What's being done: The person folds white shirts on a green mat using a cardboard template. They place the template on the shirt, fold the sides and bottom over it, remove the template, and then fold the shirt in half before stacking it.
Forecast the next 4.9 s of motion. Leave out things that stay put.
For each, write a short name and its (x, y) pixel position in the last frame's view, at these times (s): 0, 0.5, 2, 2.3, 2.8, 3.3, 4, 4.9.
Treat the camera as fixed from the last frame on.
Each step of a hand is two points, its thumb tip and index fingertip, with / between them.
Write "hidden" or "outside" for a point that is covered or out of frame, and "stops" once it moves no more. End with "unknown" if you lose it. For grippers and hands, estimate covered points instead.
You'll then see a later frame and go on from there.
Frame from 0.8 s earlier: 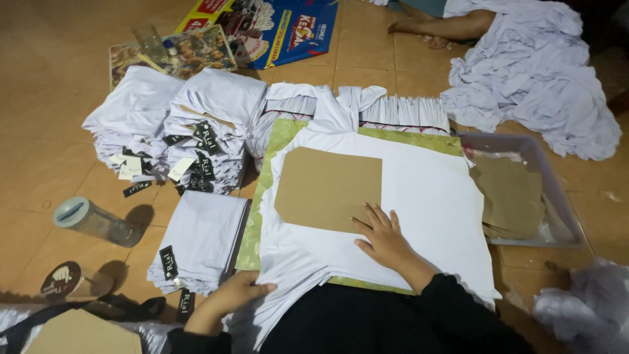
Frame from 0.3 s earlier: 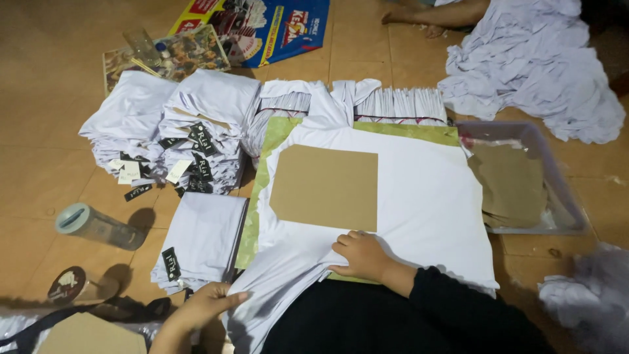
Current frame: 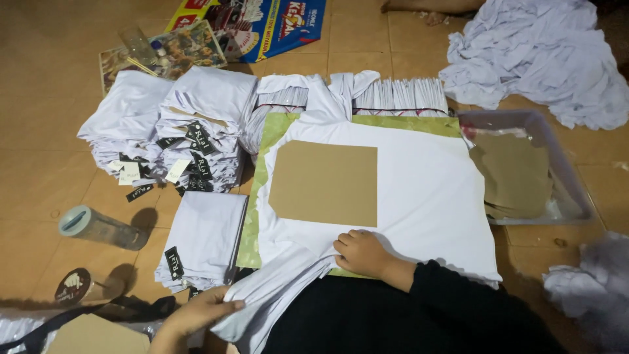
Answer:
white long-sleeved shirt: (378, 206) (378, 200) (383, 208) (373, 207) (363, 207) (367, 202) stops
left hand: (241, 304)/(249, 299) (246, 277)/(251, 275) (270, 218)/(265, 218) (276, 229)/(270, 222) (298, 254)/(302, 242) (306, 230)/(310, 215) (314, 223)/(301, 196) (297, 217)/(295, 206)
right hand: (337, 256)/(344, 250) (483, 257)/(465, 238) (515, 228)/(516, 231) (492, 229)/(501, 227) (376, 181)/(371, 173) (373, 184)/(372, 174) (351, 194)/(350, 189) (425, 84)/(423, 83)

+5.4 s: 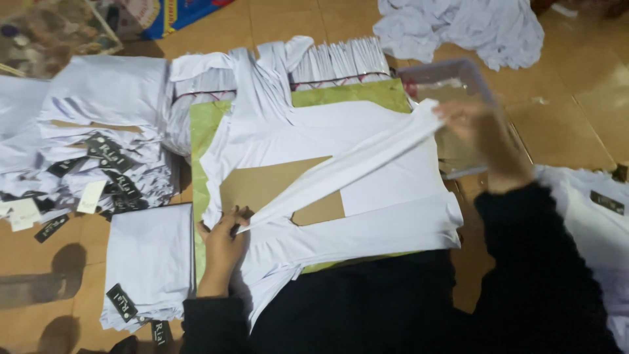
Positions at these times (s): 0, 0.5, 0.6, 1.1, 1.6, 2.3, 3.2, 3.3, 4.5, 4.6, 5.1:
left hand: (243, 231)/(247, 227) (242, 237)/(249, 236) (242, 234)/(251, 236) (241, 238)/(250, 236) (231, 210)/(228, 208) (245, 133)/(228, 136) (242, 212)/(238, 209) (239, 210)/(234, 210) (237, 216)/(238, 215) stops
right hand: (437, 127)/(437, 120) (457, 184)/(444, 182) (444, 182)/(430, 173) (406, 186)/(425, 158) (324, 162)/(324, 157) (325, 166)/(322, 158) (373, 163)/(363, 154) (413, 158)/(407, 149) (454, 189)/(453, 190) (443, 191)/(445, 187) (437, 162)/(440, 155)

